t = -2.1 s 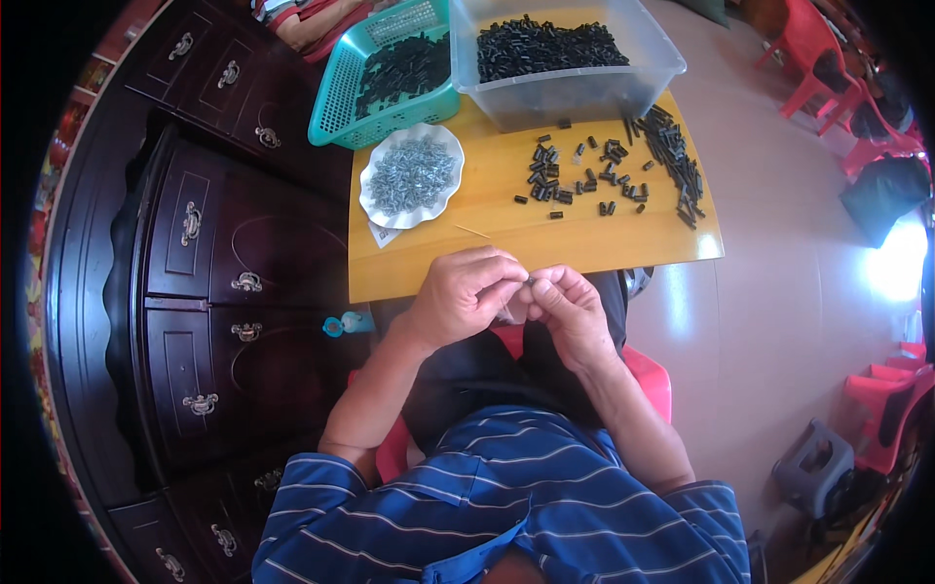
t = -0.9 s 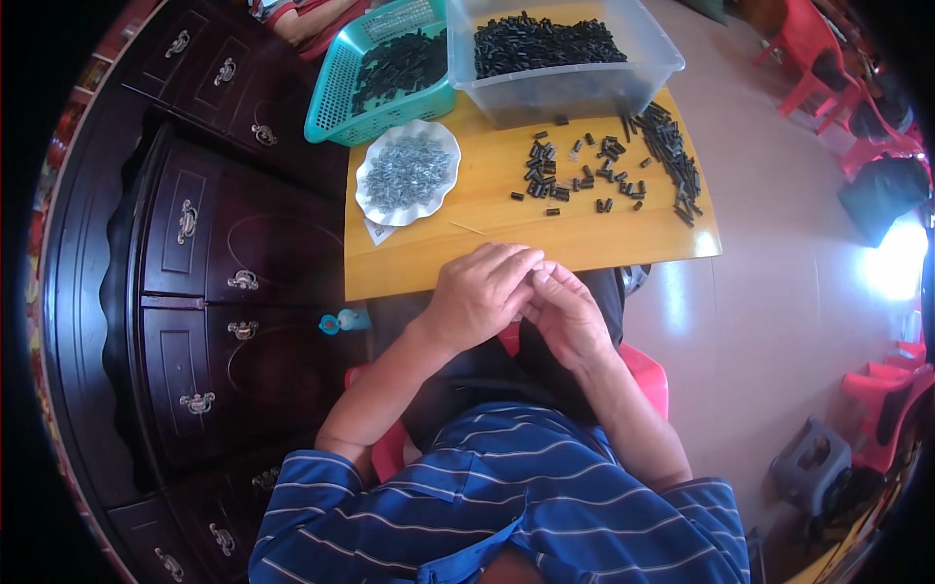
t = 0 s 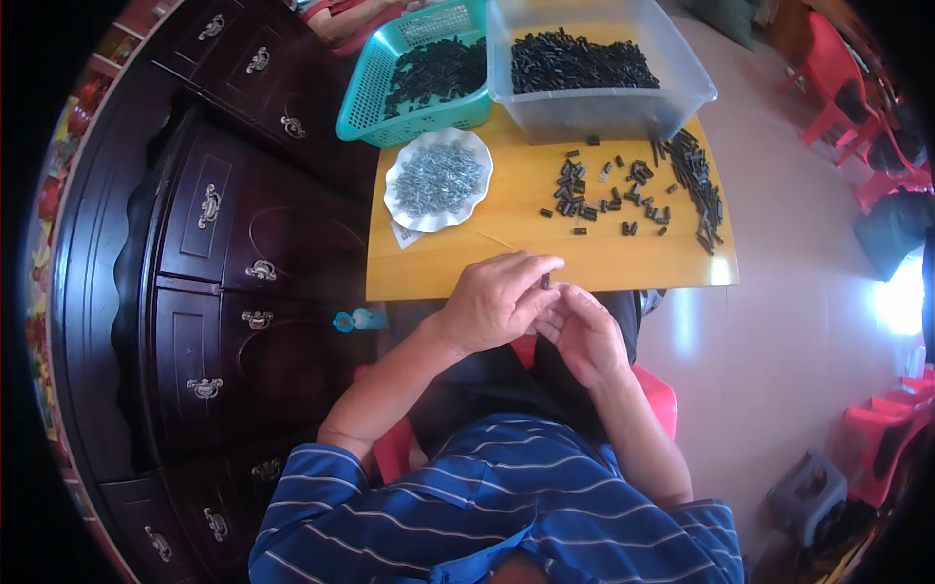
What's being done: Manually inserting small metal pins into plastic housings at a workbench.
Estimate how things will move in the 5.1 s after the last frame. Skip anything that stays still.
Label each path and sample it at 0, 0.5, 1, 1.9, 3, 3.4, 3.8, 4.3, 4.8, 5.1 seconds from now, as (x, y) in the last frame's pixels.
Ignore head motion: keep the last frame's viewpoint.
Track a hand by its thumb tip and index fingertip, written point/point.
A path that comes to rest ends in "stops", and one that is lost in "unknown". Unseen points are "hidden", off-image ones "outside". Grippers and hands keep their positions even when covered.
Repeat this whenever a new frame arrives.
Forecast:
left hand: (549, 288)/(554, 262) (424, 97)/(422, 69) (584, 244)/(575, 225) (584, 227)/(574, 229) (561, 244)/(556, 243) (558, 246)/(553, 245) (558, 256)/(555, 253) (561, 280)/(558, 276) (560, 278)/(560, 282) (549, 274)/(551, 279)
right hand: (574, 289)/(552, 289) (573, 285)/(552, 292) (572, 286)/(550, 292) (573, 286)/(555, 291) (595, 277)/(576, 267) (583, 284)/(567, 278) (567, 294)/(550, 292) (562, 298)/(553, 284) (564, 297)/(564, 292) (562, 298)/(568, 291)

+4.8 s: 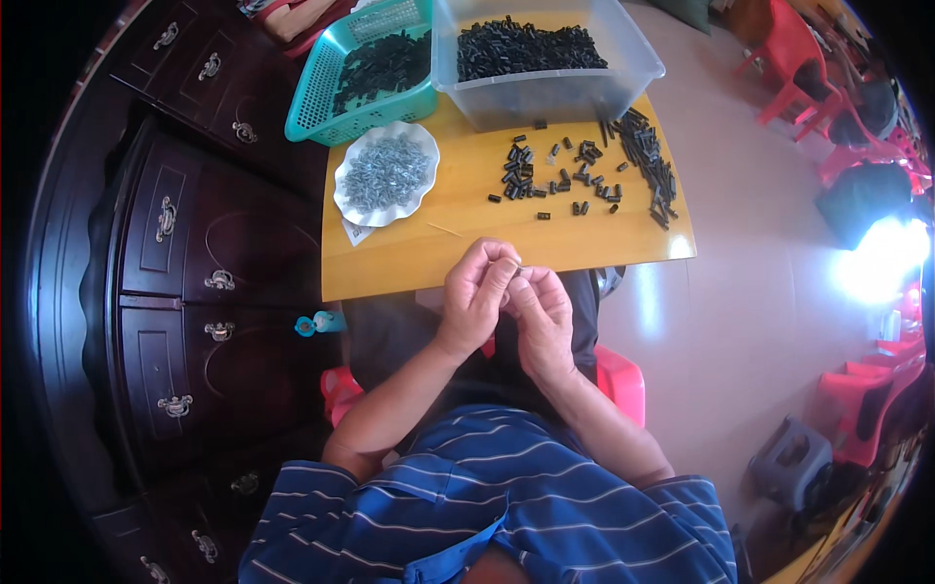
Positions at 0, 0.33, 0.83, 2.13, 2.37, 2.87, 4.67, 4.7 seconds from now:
left hand: (512, 262)/(513, 265) (500, 258)/(503, 263) (501, 240)/(507, 230) (511, 153)/(506, 151) (511, 151)/(506, 149) (506, 149)/(509, 143) (485, 298)/(485, 288) (480, 292)/(478, 282)
right hand: (518, 281)/(518, 276) (516, 282)/(521, 275) (521, 277)/(510, 270) (516, 279)/(503, 273) (516, 279)/(503, 273) (515, 277)/(504, 273) (537, 270)/(526, 262) (534, 271)/(523, 264)

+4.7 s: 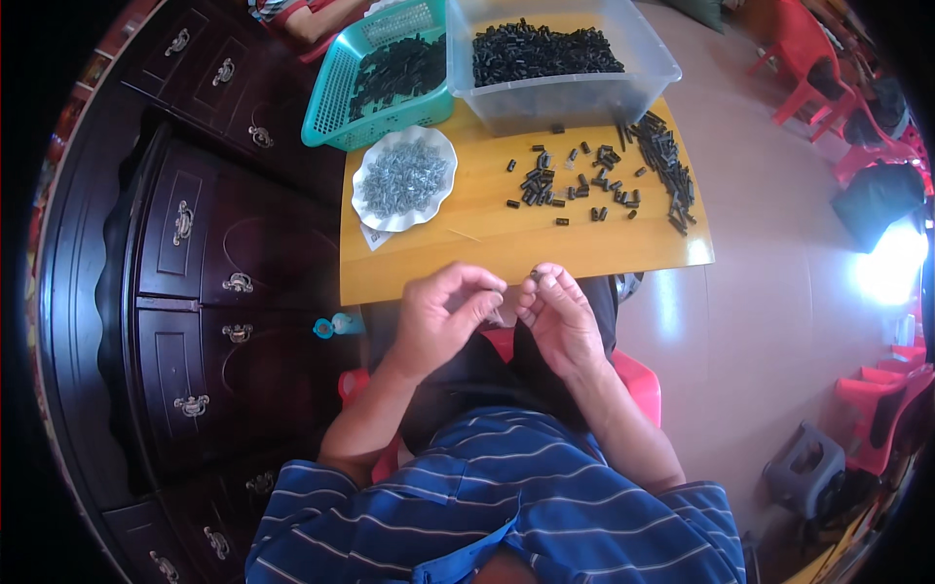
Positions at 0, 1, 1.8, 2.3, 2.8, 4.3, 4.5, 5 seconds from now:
small black plastic housing: (535, 274) (515, 289) (505, 295) (509, 291) (512, 291) hidden hidden hidden
left hand: (497, 298)/(495, 289) (498, 292)/(499, 283) (493, 293)/(506, 285) (512, 310)/(523, 266) (515, 302)/(517, 273) (388, 136)/(390, 113) (391, 122)/(386, 89) (544, 233)/(549, 218)
right hand: (552, 278)/(541, 270) (531, 289)/(523, 290) (516, 298)/(506, 294) (518, 295)/(507, 291) (533, 286)/(513, 285) stops

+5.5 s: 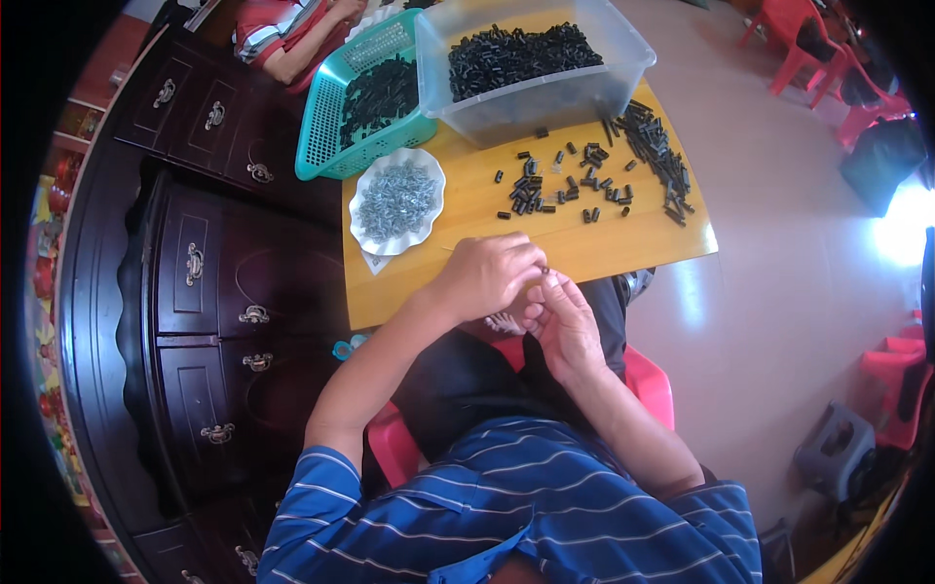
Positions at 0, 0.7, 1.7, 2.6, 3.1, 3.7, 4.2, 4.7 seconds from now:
small black plastic housing: (545, 272) (523, 292) (529, 282) hidden hidden (522, 290) stops
left hand: (535, 271)/(534, 263) (532, 168)/(528, 167) (523, 185)/(521, 190) (528, 277)/(526, 279) (516, 274)/(514, 274) (520, 272)/(519, 273) (516, 278)/(516, 281) (495, 234)/(493, 234)
right hand: (552, 277)/(540, 278) (538, 289)/(527, 288) (535, 287)/(524, 280) (544, 282)/(530, 277) (528, 295)/(520, 294) stops

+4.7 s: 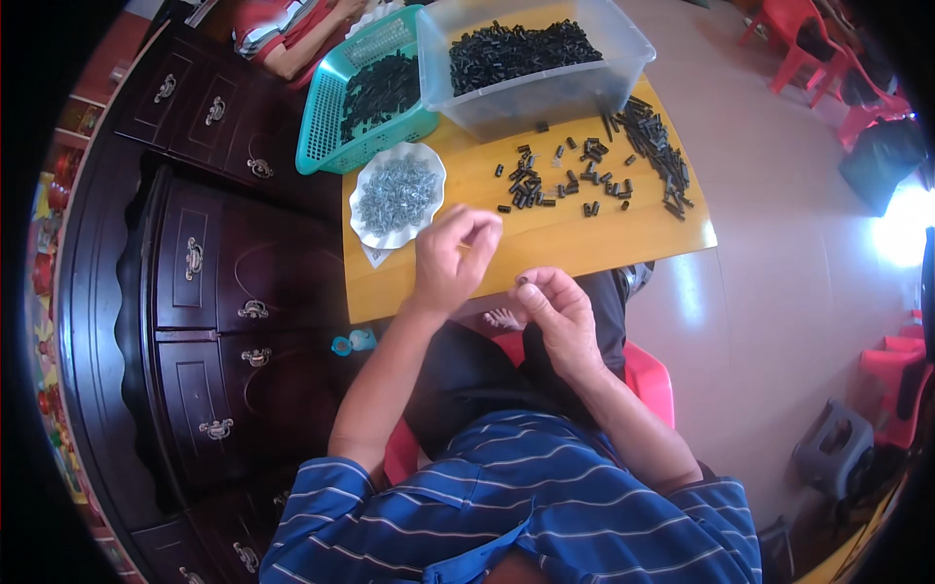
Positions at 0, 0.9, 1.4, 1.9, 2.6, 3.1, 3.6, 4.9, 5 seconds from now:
small black plastic housing: (522, 280) (513, 287) (513, 288) (507, 292) (506, 296) (507, 293) (515, 287) hidden hidden
left hand: (496, 227)/(494, 227) (521, 153)/(516, 152) (489, 211)/(492, 205) (487, 277)/(488, 273) (490, 290)/(492, 285) (497, 302)/(507, 282) (516, 301)/(522, 267) (462, 258)/(469, 244) (422, 207)/(429, 191)
right hand: (524, 288)/(520, 281) (515, 294)/(511, 288) (516, 295)/(510, 290) (513, 299)/(506, 289) (511, 302)/(503, 296) (513, 298)/(508, 294) (525, 287)/(516, 285) (547, 278)/(527, 284) (546, 278)/(527, 284)

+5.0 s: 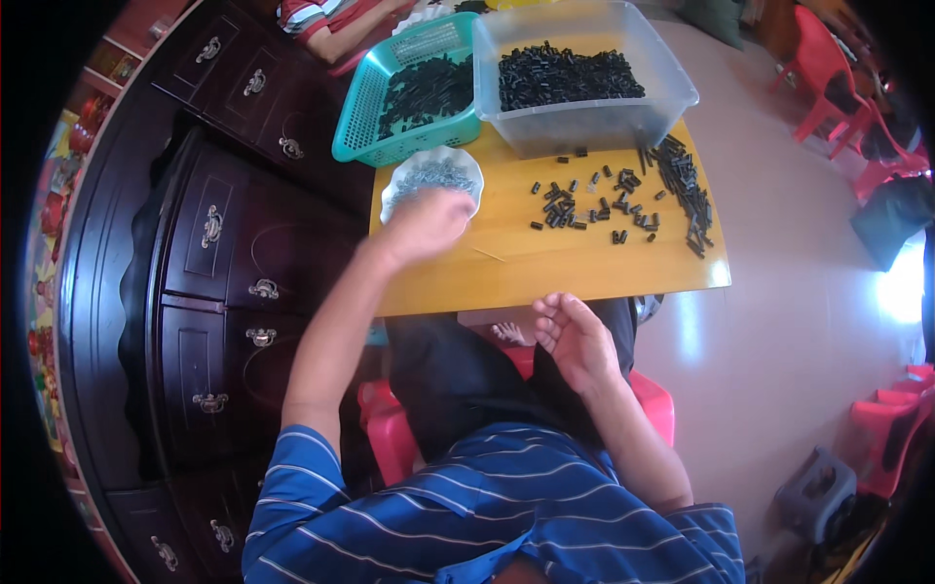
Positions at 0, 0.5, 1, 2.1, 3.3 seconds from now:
left hand: (458, 211)/(467, 197) (524, 206)/(526, 198) (573, 213)/(572, 213) (511, 226)/(511, 226) (512, 284)/(508, 280)

